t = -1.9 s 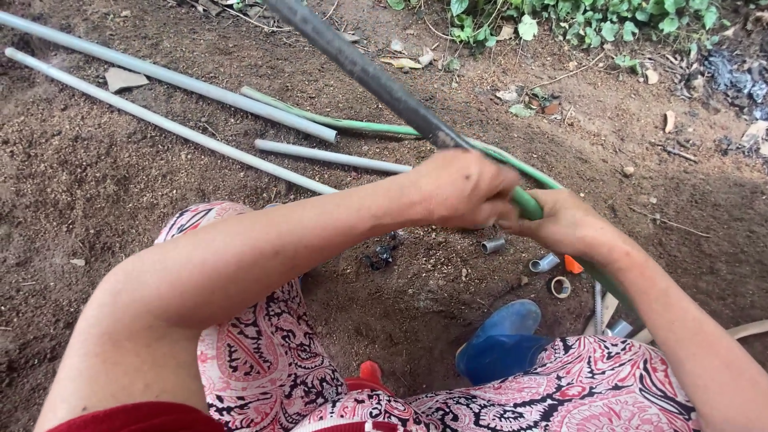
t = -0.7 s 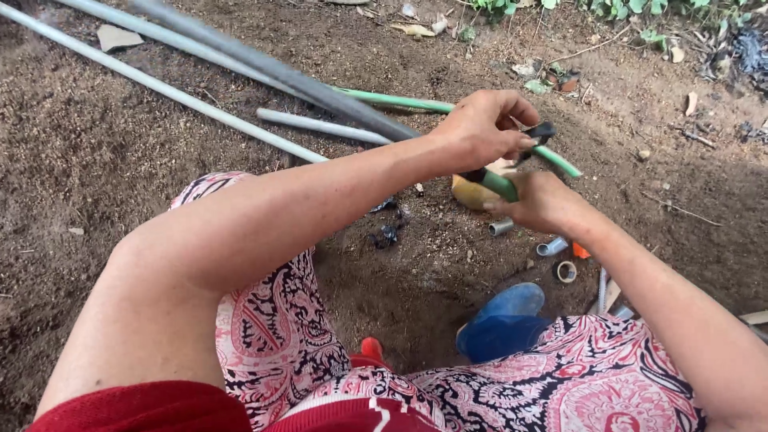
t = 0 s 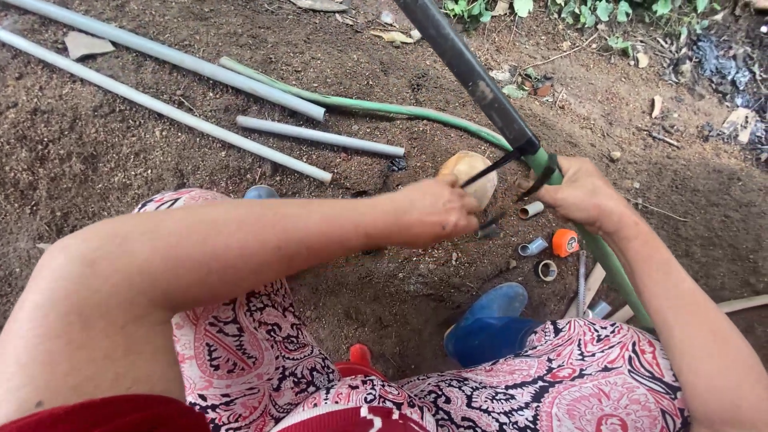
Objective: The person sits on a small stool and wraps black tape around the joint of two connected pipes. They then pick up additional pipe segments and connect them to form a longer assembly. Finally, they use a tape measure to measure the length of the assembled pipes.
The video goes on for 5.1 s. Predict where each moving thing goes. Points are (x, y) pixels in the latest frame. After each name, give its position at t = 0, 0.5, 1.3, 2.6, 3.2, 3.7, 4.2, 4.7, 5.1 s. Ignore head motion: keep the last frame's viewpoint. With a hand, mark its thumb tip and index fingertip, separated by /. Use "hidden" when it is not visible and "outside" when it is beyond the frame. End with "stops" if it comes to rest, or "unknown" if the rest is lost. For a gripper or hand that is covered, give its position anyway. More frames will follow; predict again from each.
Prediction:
dark grey pipe: (458, 60) (514, 51) (476, 51) (436, 49) (407, 52) (401, 55) (400, 59) (283, 88) (353, 70)
green hose with dark end piece: (606, 258) (602, 252) (604, 262) (605, 256) (603, 245) (600, 246) (600, 269) (590, 289) (605, 276)
black tape strip: (494, 168) (525, 153) (532, 154) (482, 177) (475, 172) (482, 164) (473, 163) (477, 172) (444, 191)
left hand: (459, 215)/(465, 224) (455, 237)/(461, 233) (491, 220)/(489, 201) (464, 173)/(455, 161) (441, 170)/(437, 168) (455, 174)/(452, 161) (482, 179)/(478, 169) (480, 142)/(486, 139) (437, 150)/(440, 142)
right hand: (521, 186)/(532, 185) (539, 175)/(558, 185) (530, 181)/(537, 177) (506, 184)/(527, 183) (507, 187)/(528, 188) (502, 193)/(523, 190) (494, 200)/(510, 199) (475, 251)/(489, 254) (509, 239)/(511, 238)

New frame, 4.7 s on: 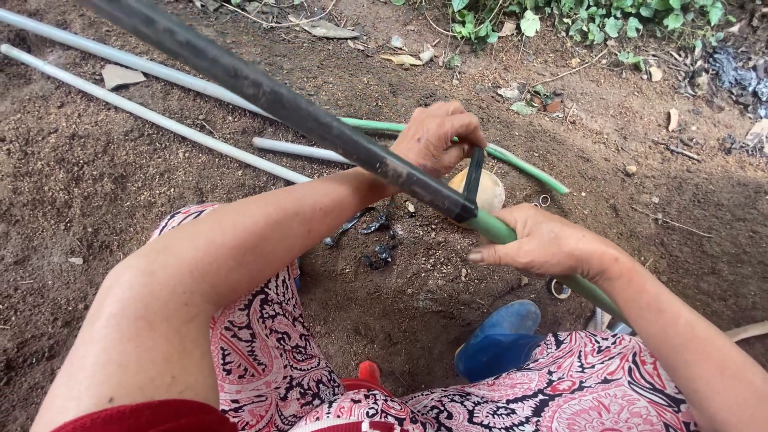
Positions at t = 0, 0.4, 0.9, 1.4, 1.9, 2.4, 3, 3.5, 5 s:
dark grey pipe: (282, 103) (349, 83) (321, 78) (248, 154) (380, 87) (377, 92) (389, 81) (398, 79) (511, 67)
green hose with dark end piece: (588, 290) (602, 277) (597, 265) (634, 269) (590, 268) (591, 256) (586, 250) (590, 239) (623, 274)
black tape strip: (474, 178) (442, 197) (445, 205) (447, 212) (499, 189) (483, 203) (488, 163) (498, 200) (502, 194)
left hand: (476, 148)/(481, 145) (434, 157)/(436, 150) (514, 174)/(494, 174) (494, 165)/(501, 150) (506, 246)/(535, 251) (460, 269)/(459, 257) (489, 192)/(463, 166) (513, 271)/(514, 280) (464, 139)/(453, 142)
right hand: (474, 256)/(488, 258) (507, 243)/(509, 242) (496, 231)/(502, 233) (473, 240)/(485, 231) (515, 225)/(512, 224) (507, 220)/(516, 216) (504, 199)/(511, 197) (508, 198)/(517, 191) (550, 181)/(557, 151)

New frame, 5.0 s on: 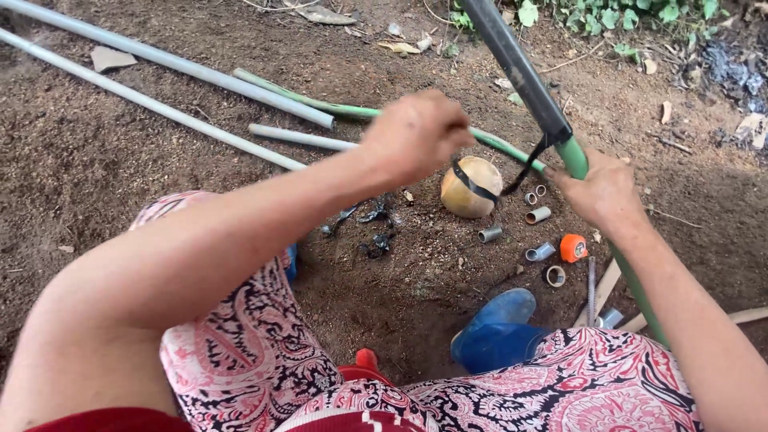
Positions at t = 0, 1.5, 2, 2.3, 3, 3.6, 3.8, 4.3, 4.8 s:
dark grey pipe: (512, 60) (384, 67) (255, 96) (285, 117) (303, 123) (366, 144) (348, 155) (282, 170) (251, 145)
green hose with dark end piece: (626, 270) (603, 253) (623, 254) (614, 297) (581, 249) stops
black tape strip: (504, 190) (465, 197) (438, 202) (433, 206) (448, 205) (483, 178) (489, 183) (506, 169) (467, 196)
left hand: (465, 134)/(454, 137) (430, 134)/(426, 126) (392, 164)/(394, 153) (378, 166)/(379, 147) (415, 171)/(413, 152) (470, 150)/(474, 122) (463, 168)/(467, 146) (425, 205)/(417, 191) (403, 164)/(401, 147)
right hand: (552, 176)/(559, 145) (499, 201)/(515, 206) (528, 216)/(533, 217) (551, 227)/(559, 228) (496, 192)/(508, 153) (524, 131)/(516, 131) (523, 146)/(513, 139) (530, 163)/(516, 147) (502, 184)/(477, 174)

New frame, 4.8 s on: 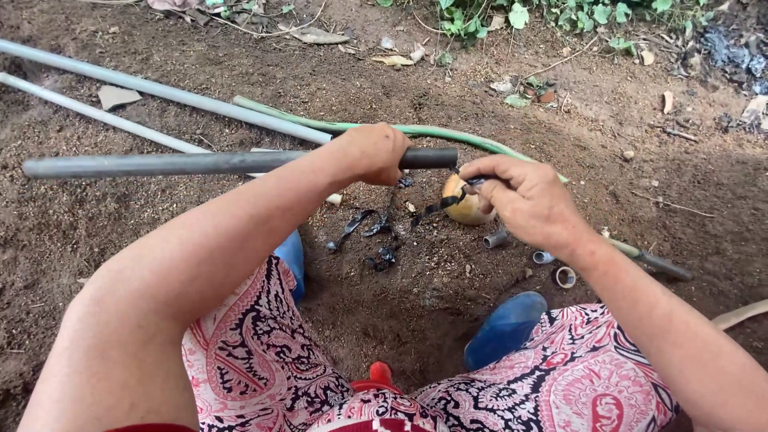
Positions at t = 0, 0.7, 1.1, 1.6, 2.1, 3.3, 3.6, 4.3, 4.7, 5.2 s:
dark grey pipe: (240, 162) (197, 123) (189, 118) (220, 123) (232, 127) (197, 99) (301, 149) stops
black tape strip: (454, 198) (436, 200) (360, 205) (362, 225) (357, 231) (351, 256) (352, 259) (437, 202) (471, 188) (492, 156)
bunch of black tape scraps: (373, 233) (373, 233) (373, 233) (351, 235) (360, 235) (351, 258) (352, 259) (423, 220) (452, 202) (467, 165)
left hand: (393, 169)/(390, 152) (342, 158)/(354, 136) (351, 166)/(365, 134) (354, 170)/(366, 140) (359, 174)/(369, 143) (301, 174)/(305, 163) (313, 163)/(302, 162) (433, 196)/(437, 143) (458, 202)/(464, 170) (431, 180)/(437, 170)
right hand: (488, 184)/(462, 175) (460, 188)/(465, 183) (389, 201)/(371, 202) (359, 218)/(361, 220) (373, 231)/(371, 230) (358, 260)/(358, 258) (348, 261)/(356, 258) (460, 186)/(462, 182) (508, 166)/(519, 152) (565, 129)/(567, 111)

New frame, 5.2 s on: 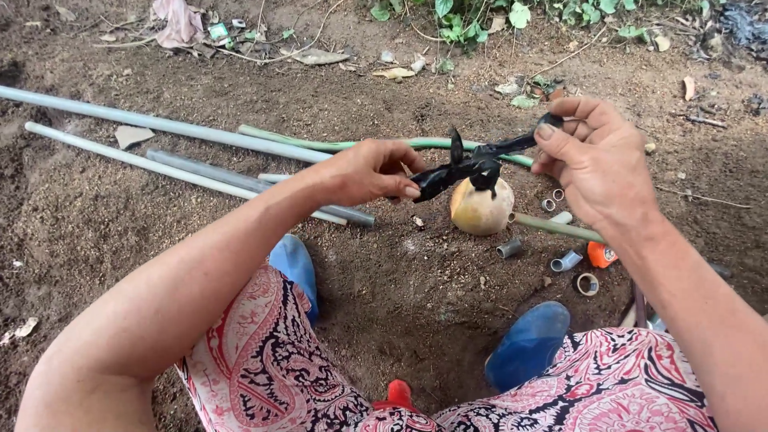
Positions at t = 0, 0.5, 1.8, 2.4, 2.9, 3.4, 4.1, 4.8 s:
black tape strip: (478, 162) (468, 158) (438, 218) (430, 165) (437, 173) (453, 168) (448, 165) (453, 157)
bunch of black tape scraps: (460, 172) (444, 166) (433, 247) (422, 171) (430, 180) (445, 181) (443, 174) (449, 162)
left hand: (417, 192)/(425, 181) (388, 176)/(393, 171) (453, 184)/(445, 161) (416, 161)/(422, 139) (448, 173)/(451, 157) (466, 156)/(460, 151) (461, 146)/(450, 145) (447, 155)/(462, 136)
right hand: (549, 127)/(551, 107) (577, 123)/(578, 111) (446, 176)/(448, 168) (461, 179)/(462, 164) (449, 186)/(478, 147) (455, 158)/(474, 143) (455, 156)/(460, 142) (461, 158)/(479, 119)

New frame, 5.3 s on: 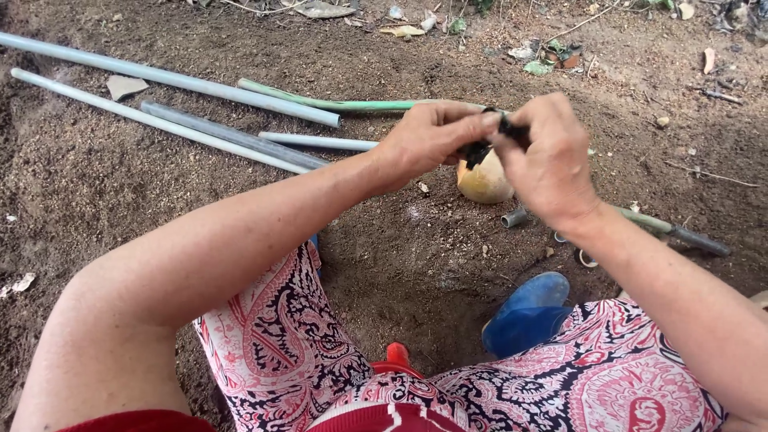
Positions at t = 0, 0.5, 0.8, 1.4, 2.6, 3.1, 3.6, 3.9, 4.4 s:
green hose with dark end piece: (628, 216) (628, 216) (628, 216) (628, 216) (628, 216) (628, 216) (623, 169) (621, 163) (578, 182)
black tape strip: (490, 134) (484, 120) (476, 129) (477, 162) hidden hidden hidden hidden hidden
bunch of black tape scraps: (480, 145) (484, 120) (476, 129) (477, 162) hidden hidden hidden hidden hidden
left hand: (482, 126)/(481, 118) (498, 137)/(502, 110) (495, 145)/(504, 127) (458, 180)/(478, 127) (392, 190)/(404, 160) (473, 211)/(487, 189) (516, 181)/(515, 181) (454, 177)/(454, 163) (454, 182)/(445, 177)
right hand: (495, 128)/(510, 122) (491, 149)/(505, 101) (482, 155)/(499, 135) (470, 173)/(486, 164) unknown

